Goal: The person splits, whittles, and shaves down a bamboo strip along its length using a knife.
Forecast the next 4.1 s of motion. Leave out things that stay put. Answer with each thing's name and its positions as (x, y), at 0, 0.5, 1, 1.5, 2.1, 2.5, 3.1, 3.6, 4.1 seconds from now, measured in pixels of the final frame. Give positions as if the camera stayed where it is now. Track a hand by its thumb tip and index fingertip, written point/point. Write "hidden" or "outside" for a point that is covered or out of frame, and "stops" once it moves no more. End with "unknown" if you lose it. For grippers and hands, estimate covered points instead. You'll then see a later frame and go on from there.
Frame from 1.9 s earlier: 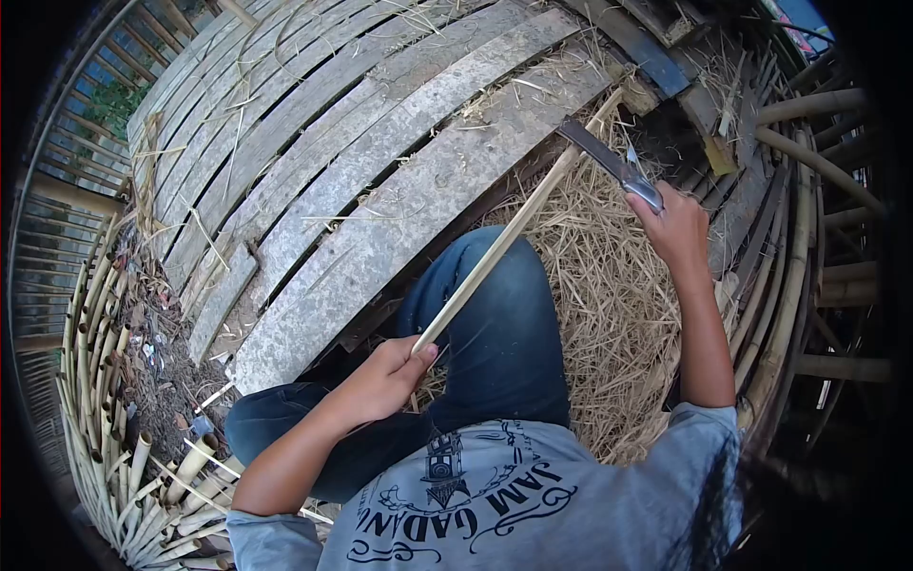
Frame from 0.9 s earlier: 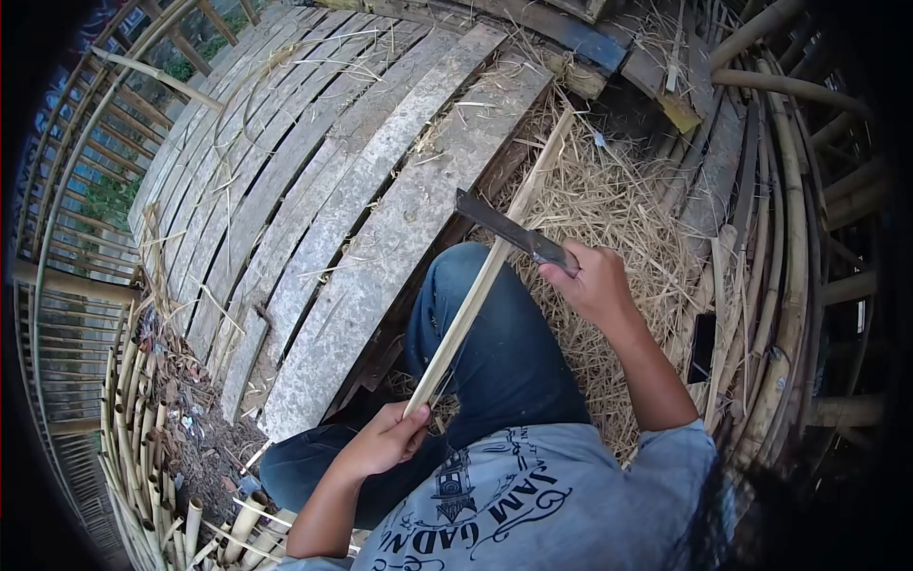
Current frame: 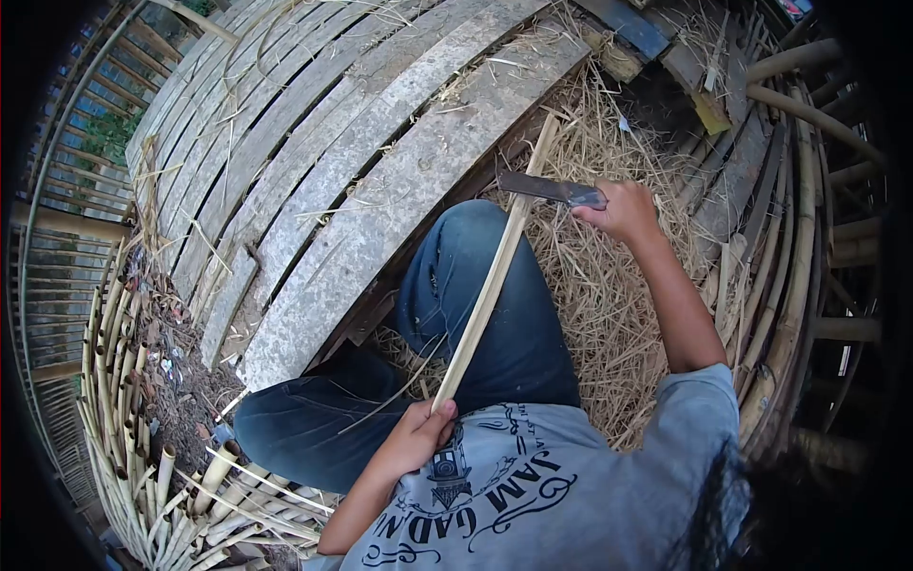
long flat bamboo strip: (501, 263) (484, 258) (498, 252) (495, 237) (492, 248) (490, 254) (492, 255) (488, 265) hidden
broad-bladed knife: (553, 190) (551, 141) (608, 130) (454, 230) (475, 214) (484, 205) (488, 201) (508, 215) hidden
left hand: (453, 400)/(451, 426) (444, 402)/(440, 430) (446, 395)/(439, 423) (442, 381)/(435, 388) outside (560, 555)/(597, 528) (562, 545)/(587, 518) (533, 554)/(560, 526) unknown
right hand: (566, 210)/(599, 203) (561, 184)/(593, 181) (610, 154)/(618, 187) (479, 271)/(513, 254) (485, 256)/(517, 242) (489, 248)/(518, 238) (510, 240)/(539, 235) (492, 242)/(517, 239) unknown

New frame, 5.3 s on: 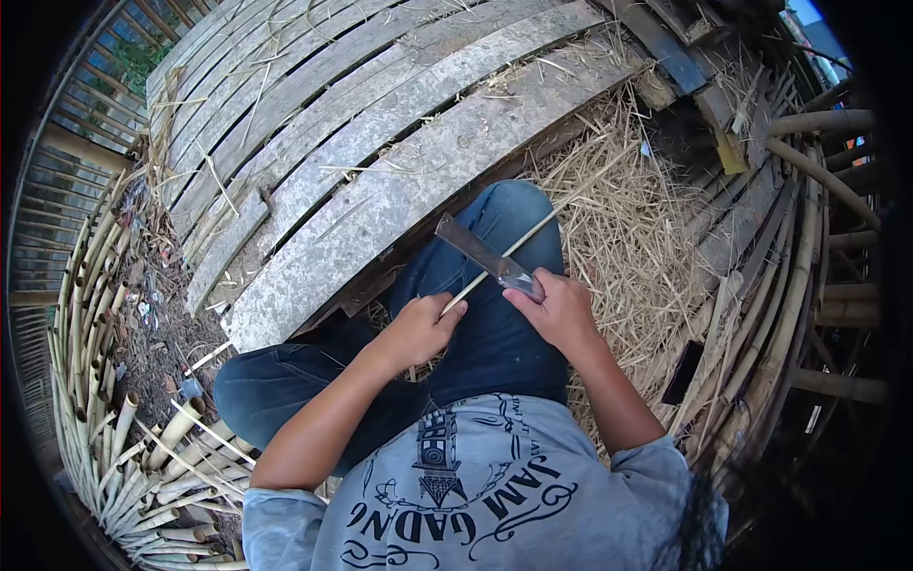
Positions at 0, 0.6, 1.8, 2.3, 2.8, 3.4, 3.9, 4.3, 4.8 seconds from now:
long flat bamboo strip: (514, 247) (527, 235) (513, 279) (511, 281) (517, 272) (528, 261) (540, 238) (540, 239) (525, 255)
broad-bladed knife: (489, 260) (483, 267) (519, 292) (508, 303) (508, 311) (512, 292) (538, 273) (519, 281) (512, 293)
left hand: (464, 304)/(450, 315) (459, 301)/(435, 322) (471, 351)/(456, 369) (470, 352)/(456, 370) (470, 349)/(455, 367) (468, 347)/(454, 363) (476, 334)/(457, 357) (481, 335)/(459, 351) (456, 362)/(441, 374)
right hand: (507, 292)/(541, 297) (500, 296)/(532, 303) (530, 318)/(568, 318) (527, 324)/(565, 320) (527, 331)/(565, 314) (543, 300)/(574, 300) (557, 296)/(577, 306) (531, 312)/(556, 316) (525, 320)/(554, 318)

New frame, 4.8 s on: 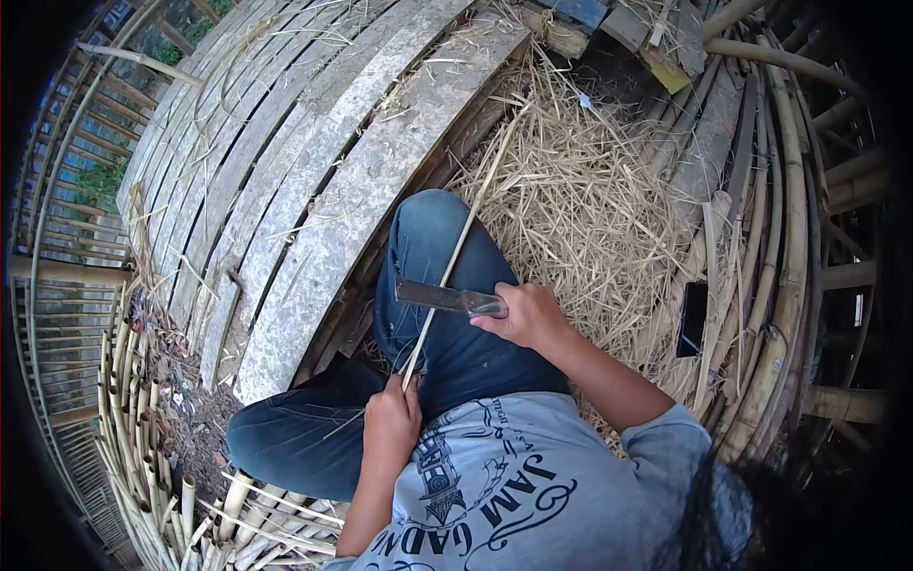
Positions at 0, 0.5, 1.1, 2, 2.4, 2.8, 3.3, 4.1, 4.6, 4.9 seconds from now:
long flat bamboo strip: (454, 258) (446, 278) (469, 239) (445, 285) (449, 274) (445, 286) (438, 301) (469, 256) (455, 279) (454, 279)
broad-bladed knife: (452, 300) (456, 290) (458, 286) (459, 285) (458, 284) (457, 293) (467, 274) (471, 269) (468, 272) (464, 279)
left hand: (413, 379)/(406, 393) (402, 412)/(397, 424) (420, 357)/(406, 369) (399, 408)/(390, 421) (400, 405)/(394, 415) (399, 417)/(392, 426) (393, 434)/(386, 446) (419, 361)/(408, 373) (405, 388)/(395, 400) (400, 398)/(392, 408)
right hand: (471, 322)/(506, 310) (472, 316)/(507, 306) (472, 313)/(504, 309) (474, 311)/(507, 303) (475, 309)/(507, 302) (473, 317)/(508, 306) (477, 302)/(508, 297) stops

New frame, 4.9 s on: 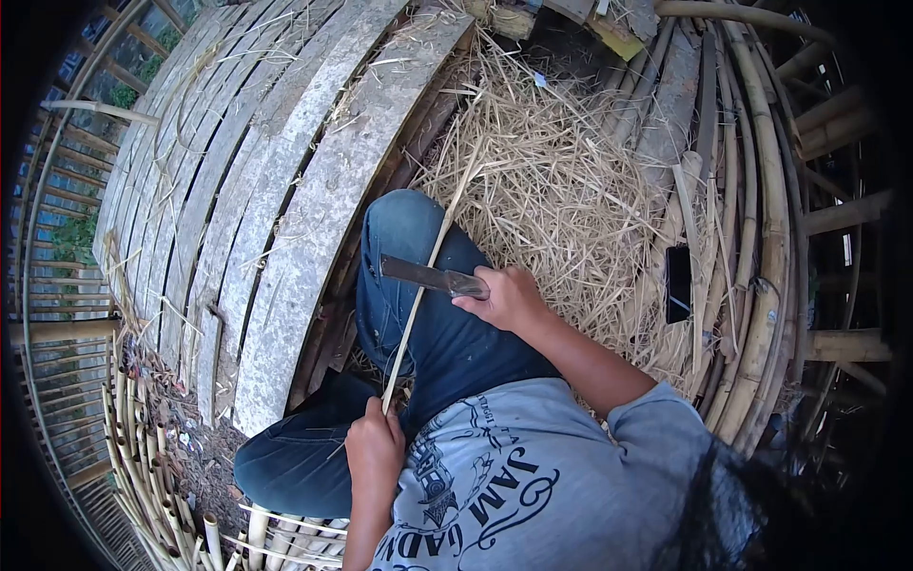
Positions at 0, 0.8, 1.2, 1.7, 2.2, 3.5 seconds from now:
long flat bamboo strip: (425, 280) (417, 305) (432, 254) (438, 229) (434, 236) (426, 260)
broad-bladed knife: (435, 278) (437, 270) (432, 283) (432, 280) (427, 290) (426, 302)
left hand: (390, 407)/(384, 418) (384, 436)/(380, 449) (401, 379)/(393, 388) (407, 334)/(397, 345) (403, 345)/(394, 357) (393, 383)/(384, 392)

